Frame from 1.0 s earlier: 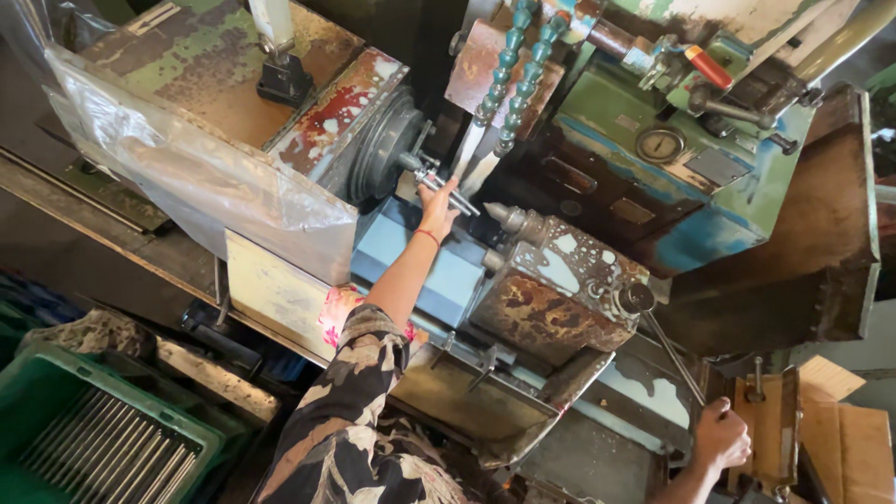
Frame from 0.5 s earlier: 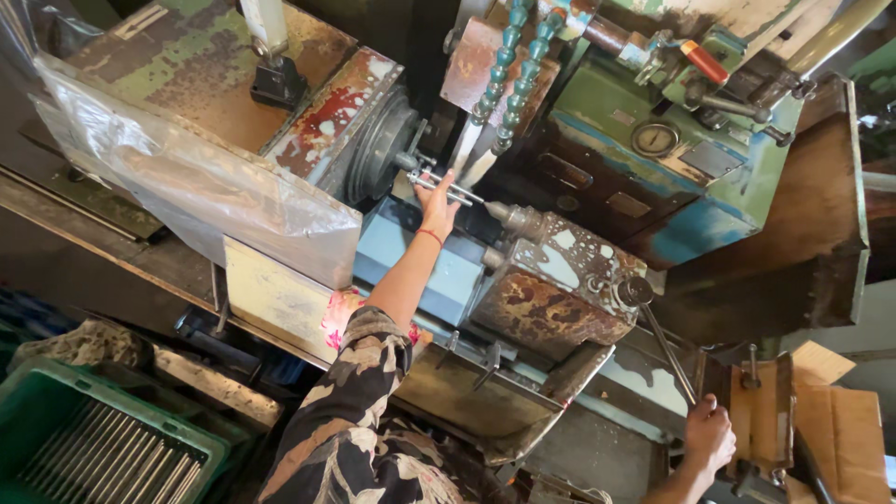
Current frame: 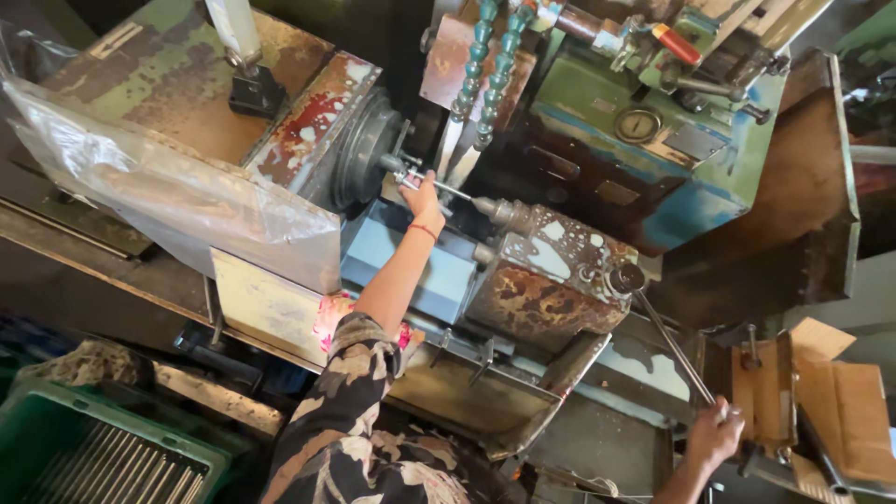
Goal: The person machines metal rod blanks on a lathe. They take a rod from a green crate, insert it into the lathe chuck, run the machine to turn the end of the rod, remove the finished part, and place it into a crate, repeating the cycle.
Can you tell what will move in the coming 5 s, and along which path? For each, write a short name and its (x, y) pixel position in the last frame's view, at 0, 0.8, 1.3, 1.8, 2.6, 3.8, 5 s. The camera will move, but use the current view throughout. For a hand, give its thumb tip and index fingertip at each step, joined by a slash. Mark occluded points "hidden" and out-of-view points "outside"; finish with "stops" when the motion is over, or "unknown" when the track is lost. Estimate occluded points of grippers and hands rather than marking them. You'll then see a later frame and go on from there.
steel rod: (424, 197) (246, 357) (72, 490) outside outside hidden hidden
metal ring clamp (lathe dog): (410, 179) (247, 354) (73, 489) outside outside outside outside
tailstock lever: (676, 350) (668, 378) hidden hidden hidden hidden hidden
left hand: (431, 157)/(413, 160) (276, 348)/(274, 354) (109, 458)/(99, 496) outside outside outside outside
right hand: (714, 387)/(714, 397) (606, 478)/(603, 479) (146, 473)/(149, 488) outside outside outside outside

